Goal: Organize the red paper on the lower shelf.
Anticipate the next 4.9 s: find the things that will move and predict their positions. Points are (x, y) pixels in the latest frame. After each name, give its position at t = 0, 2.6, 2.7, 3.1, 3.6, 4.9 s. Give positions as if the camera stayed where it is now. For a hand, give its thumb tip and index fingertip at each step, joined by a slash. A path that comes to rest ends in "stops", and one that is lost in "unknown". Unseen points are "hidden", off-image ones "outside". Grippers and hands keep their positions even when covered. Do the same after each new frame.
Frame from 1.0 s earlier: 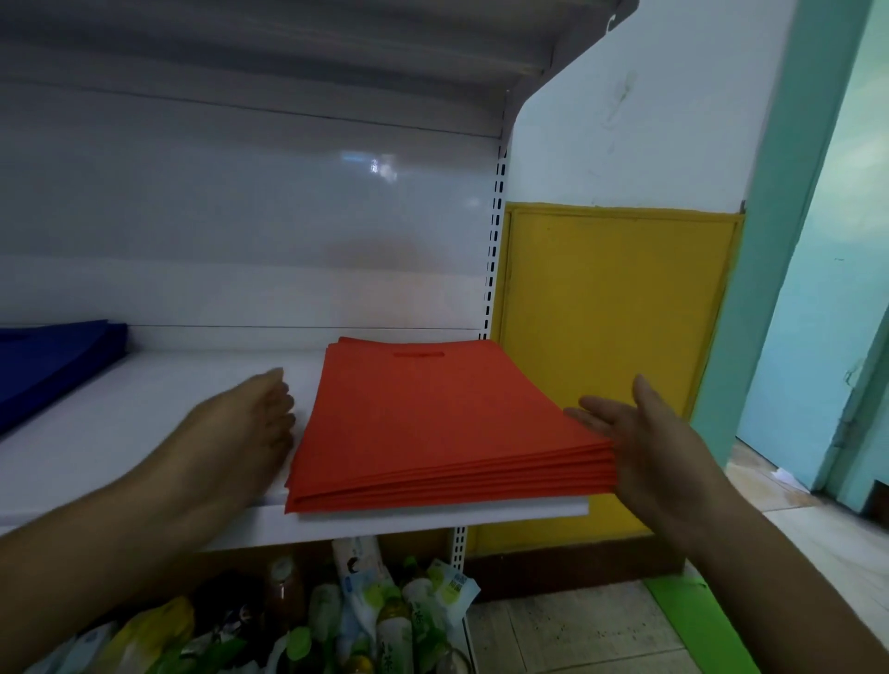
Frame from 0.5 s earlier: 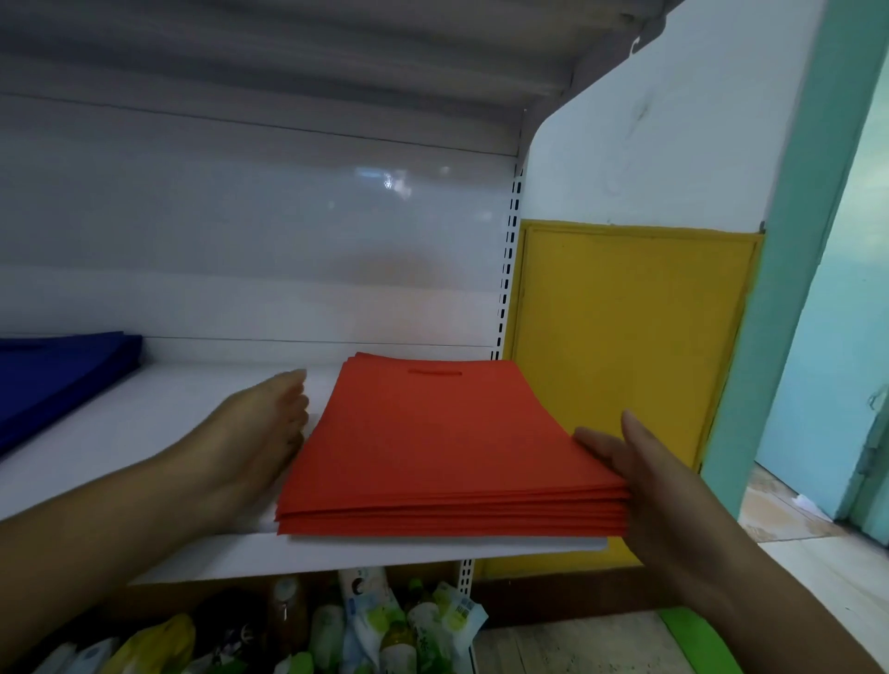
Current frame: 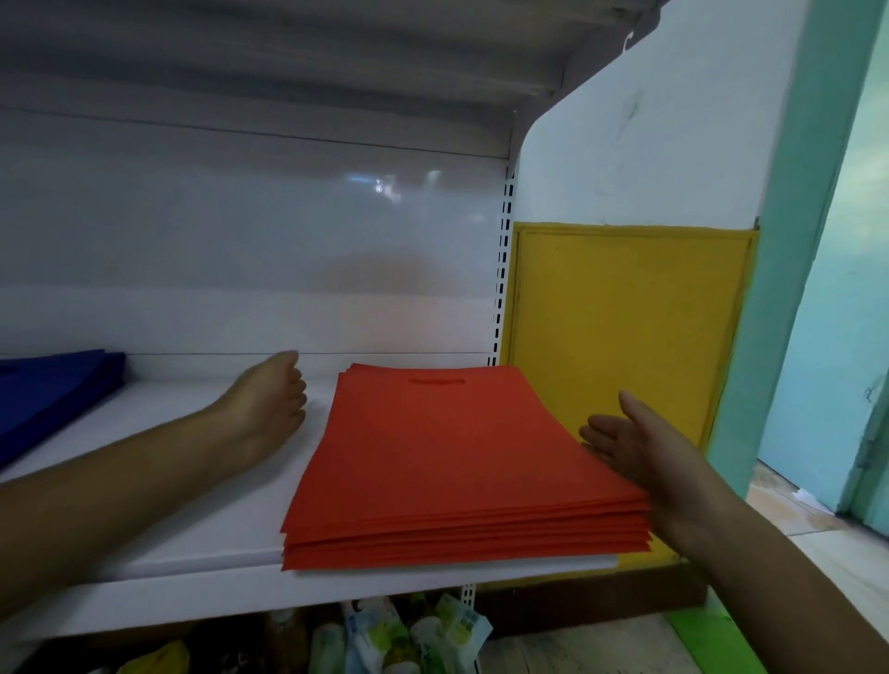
stack of red paper bags: (447, 447) (436, 425) (436, 425) (433, 433) (432, 436) (421, 436)
right hand: (610, 388)/(582, 415) (533, 396)/(515, 414) (532, 417)/(518, 415) (535, 438)/(528, 412) (556, 395)/(533, 409) (519, 490)/(477, 430)

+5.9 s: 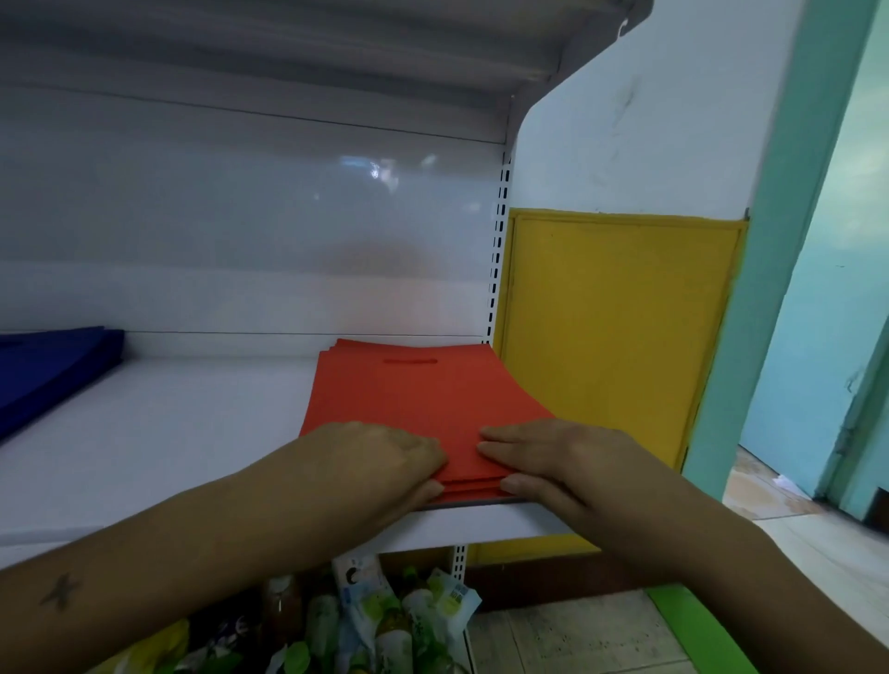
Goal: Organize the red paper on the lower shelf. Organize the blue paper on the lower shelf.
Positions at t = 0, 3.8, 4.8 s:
stack of red paper bags: (420, 413) (428, 424) (489, 388)
left hand: (452, 481)/(456, 446) (327, 341)/(334, 357) outside
right hand: (502, 478)/(464, 438) (537, 335)/(521, 360) (43, 478)/(101, 419)

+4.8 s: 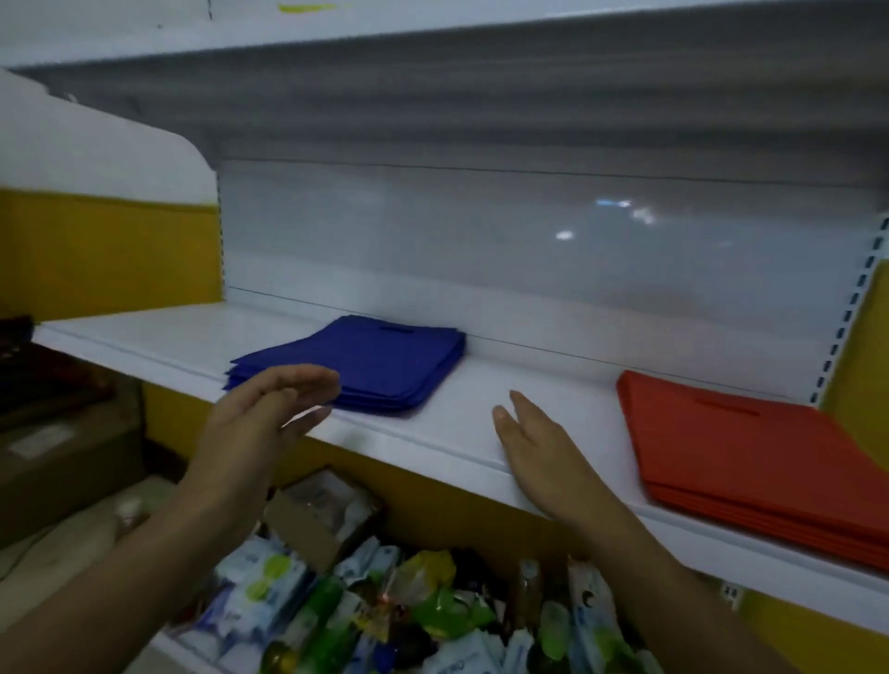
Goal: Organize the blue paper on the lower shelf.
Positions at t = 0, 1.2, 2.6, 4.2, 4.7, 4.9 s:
stack of blue paper bags: (364, 359) (364, 359) (364, 377) (358, 368) (367, 376) (365, 373)
left hand: (287, 392)/(324, 378) (301, 277)/(303, 294) (282, 308)/(295, 322) (312, 395)/(352, 376) (323, 403)/(357, 388) unknown
right hand: (496, 424)/(503, 395) (447, 300)/(460, 323) (442, 343)/(426, 349) (348, 386)/(356, 381) unknown

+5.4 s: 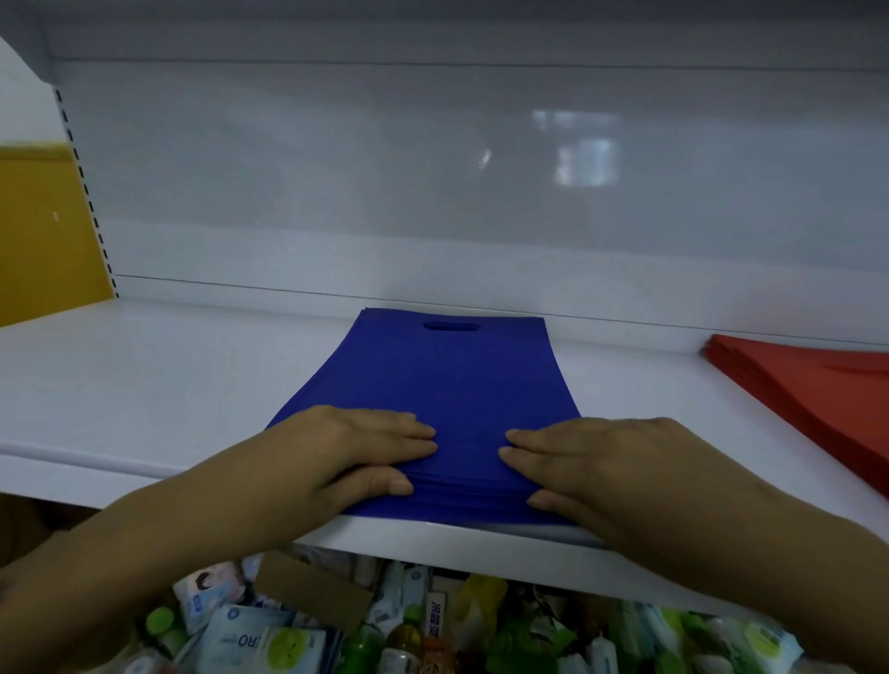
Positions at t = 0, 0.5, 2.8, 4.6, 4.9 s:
left hand: (415, 490)/(456, 443) (414, 502)/(456, 431) (386, 443)/(422, 413) unknown
right hand: (523, 468)/(509, 495) (551, 509)/(471, 443) (563, 530)/(529, 513) (557, 382)/(551, 404) (568, 390)/(509, 372)

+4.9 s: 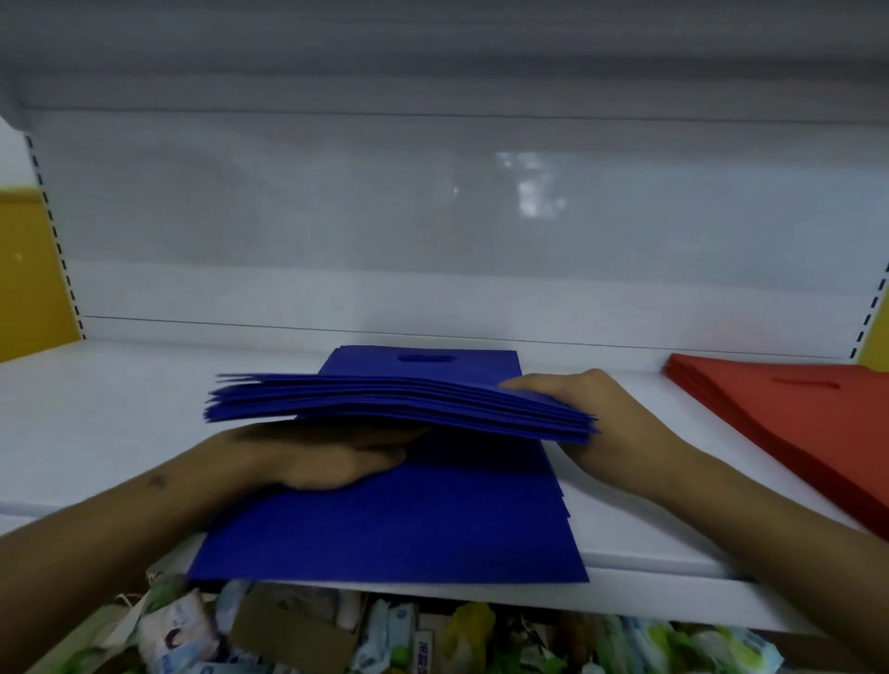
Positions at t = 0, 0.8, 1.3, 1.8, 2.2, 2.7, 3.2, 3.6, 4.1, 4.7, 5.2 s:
stack of blue paper bags: (410, 424) (413, 431) (415, 436) (415, 436) (421, 434) (432, 436) (445, 440) (452, 443) (456, 439) (453, 441) (454, 453)

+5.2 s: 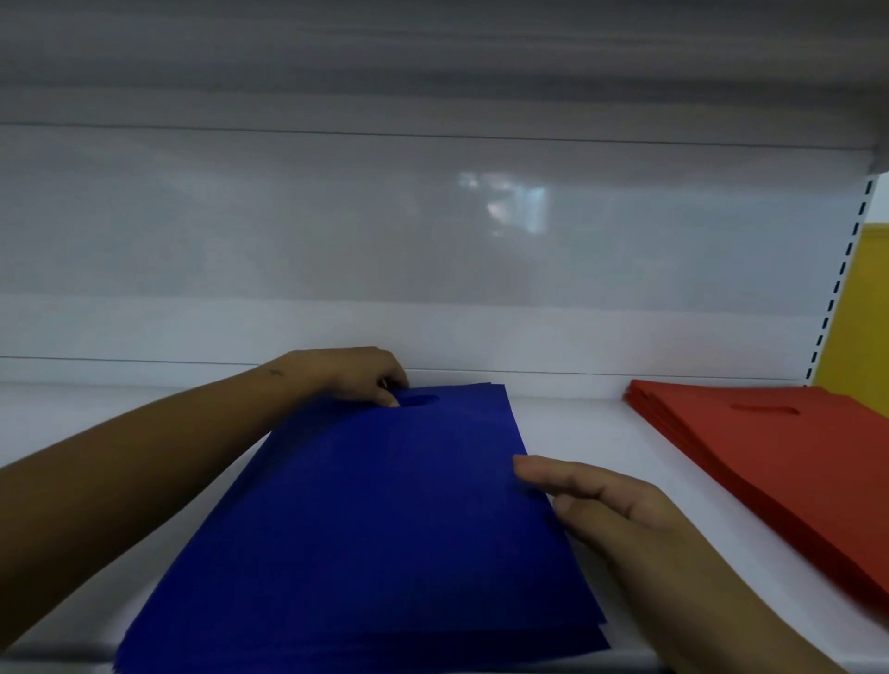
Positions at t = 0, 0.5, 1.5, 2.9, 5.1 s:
stack of blue paper bags: (393, 511) (393, 514) (388, 511) (380, 513) (400, 490)
left hand: (400, 402)/(409, 396) (399, 405)/(407, 403) (396, 404)/(399, 407) (387, 400)/(389, 400) (225, 424)/(255, 430)
right hand: (549, 500)/(512, 466) (549, 498)/(512, 471) (553, 500)/(515, 473) (572, 486)/(542, 452) (576, 460)/(544, 462)

